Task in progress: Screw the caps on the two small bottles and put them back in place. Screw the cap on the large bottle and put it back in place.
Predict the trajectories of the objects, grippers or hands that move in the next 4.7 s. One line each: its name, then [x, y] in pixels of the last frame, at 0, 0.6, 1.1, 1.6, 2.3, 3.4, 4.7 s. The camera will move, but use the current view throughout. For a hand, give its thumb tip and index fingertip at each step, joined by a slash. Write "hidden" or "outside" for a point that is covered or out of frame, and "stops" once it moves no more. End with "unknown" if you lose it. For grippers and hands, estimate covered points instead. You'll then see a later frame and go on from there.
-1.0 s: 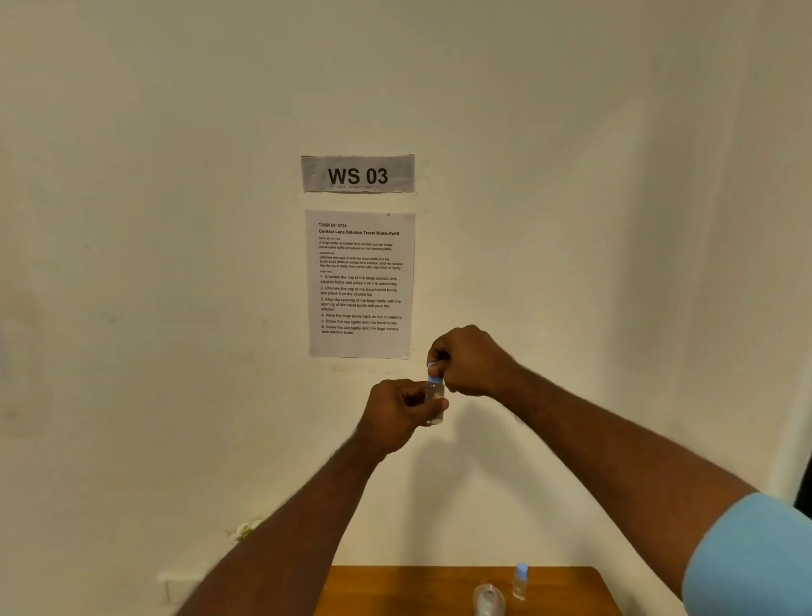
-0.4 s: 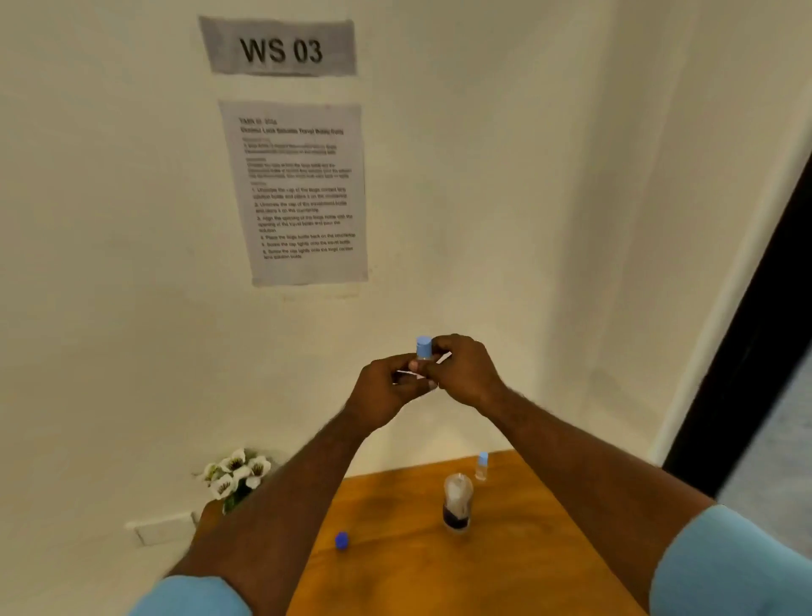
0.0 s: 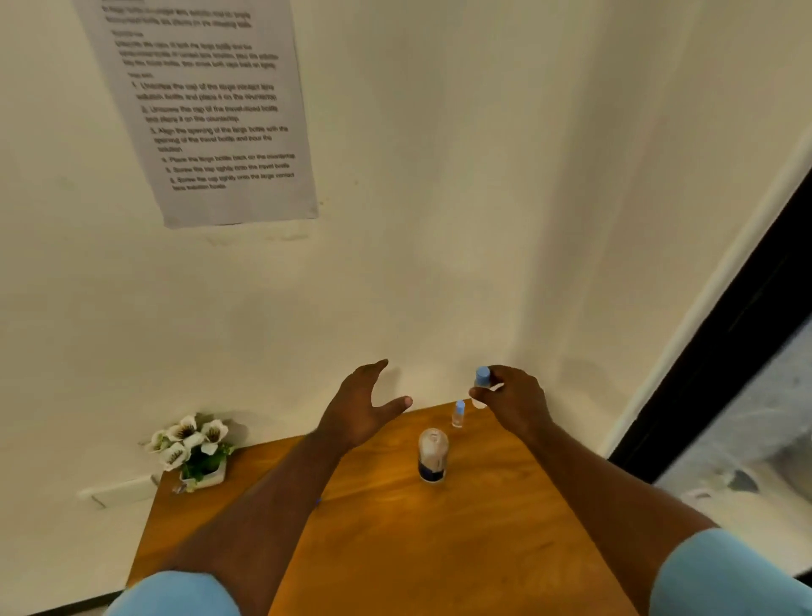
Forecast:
small clear bottle with light blue cap: [481, 386] [483, 407] [478, 410] stops
large clear bottle with dark label: [433, 456] [433, 456] [433, 456] [433, 456] [433, 456] [433, 456] [341, 381]
dark blue bottle cap: [312, 497] [312, 497] [312, 497] [312, 497] [312, 497] [423, 509] [340, 341]
left hand: [410, 397]/[385, 358] [412, 411]/[394, 388] [409, 419]/[390, 399] [380, 449]/[364, 418] [294, 524]/[266, 483] [401, 477]/[375, 433] [363, 392]/[338, 355]
right hand: [470, 387]/[478, 377] [483, 409]/[481, 408] [477, 414]/[475, 406] [496, 442]/[506, 424] [348, 521]/[353, 510] [418, 522]/[421, 497] [356, 338]/[331, 335]

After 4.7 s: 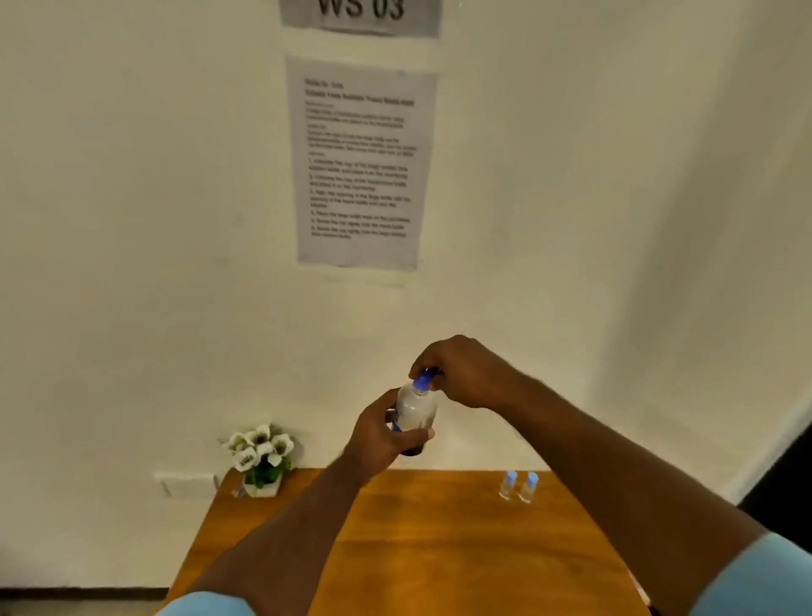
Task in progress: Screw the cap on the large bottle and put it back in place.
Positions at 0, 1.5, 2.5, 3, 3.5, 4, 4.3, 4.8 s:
large clear bottle with dark label: [414, 418] [445, 337] [445, 347] [440, 364] [373, 443] [326, 475] [319, 478] [317, 476]
dark blue bottle cap: [422, 381] [457, 275] [452, 279] [446, 313] [371, 405] [330, 455] [323, 462] [320, 458]
left hand: [433, 433]/[414, 394] [477, 341]/[447, 307] [475, 343]/[436, 314] [460, 382]/[443, 343] [361, 471]/[313, 427] [290, 497]/[254, 452] stops
right hand: [437, 381]/[415, 374] [460, 283]/[443, 271] [421, 302]/[436, 262] [431, 369]/[435, 338] [357, 449]/[369, 413] [312, 487]/[328, 456] [305, 492]/[321, 460] [302, 489]/[325, 450]

